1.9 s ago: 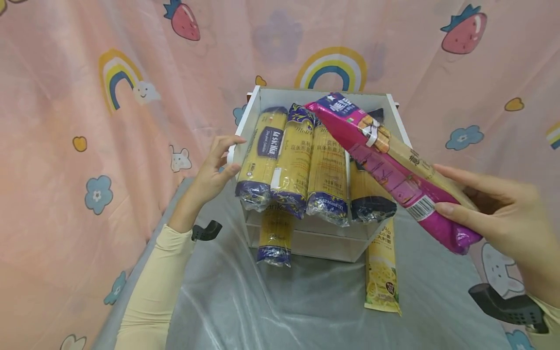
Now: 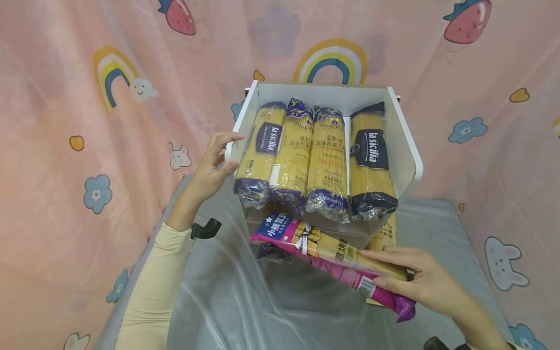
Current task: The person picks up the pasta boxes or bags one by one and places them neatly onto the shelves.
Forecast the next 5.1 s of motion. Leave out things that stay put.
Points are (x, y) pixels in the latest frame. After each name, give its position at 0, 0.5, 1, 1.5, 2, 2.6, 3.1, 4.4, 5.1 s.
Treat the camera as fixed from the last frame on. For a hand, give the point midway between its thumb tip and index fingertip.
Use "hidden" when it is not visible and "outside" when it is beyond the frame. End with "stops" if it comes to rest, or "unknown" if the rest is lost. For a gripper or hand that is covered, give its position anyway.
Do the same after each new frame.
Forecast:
pink spaghetti bag: (331, 257) (340, 245) (336, 243) (332, 242) (322, 239) (317, 237) (314, 235) (304, 229) (304, 231)
right hand: (374, 265) (373, 255) (361, 252) (351, 249) (329, 259) (324, 260) (320, 256) (311, 246) (373, 250)

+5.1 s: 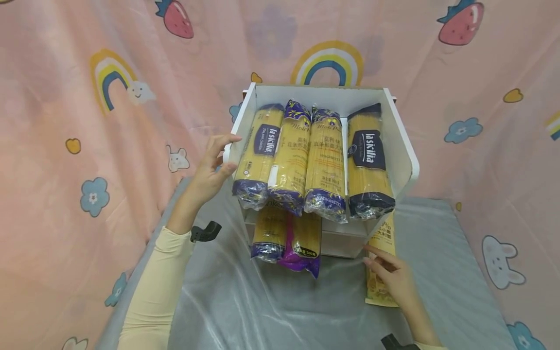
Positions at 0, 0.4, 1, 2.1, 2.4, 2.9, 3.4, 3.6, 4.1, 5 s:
pale yellow pasta bag: (382, 248) (382, 248) (380, 251) (389, 246) (397, 241) (426, 218) (456, 180) (460, 167) (426, 144) (377, 179)
right hand: (371, 251) (392, 265) (384, 261) (402, 251) (409, 247) (440, 228) (473, 198) (483, 184) (462, 164) (447, 190)

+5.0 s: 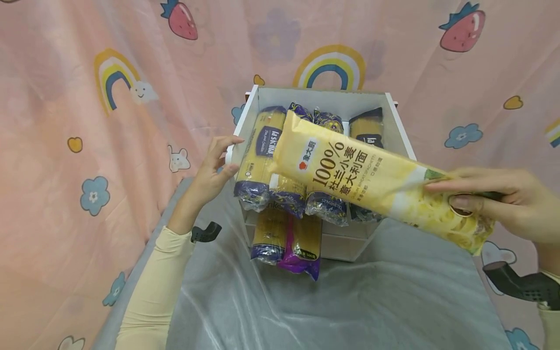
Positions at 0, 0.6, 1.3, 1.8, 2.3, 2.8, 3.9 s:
pale yellow pasta bag: (381, 182) (368, 224) (356, 266) (346, 271) (348, 262) (358, 251) (350, 247)
right hand: (447, 194) (435, 224) (414, 259) (395, 264) (393, 266) (397, 266) (363, 278)

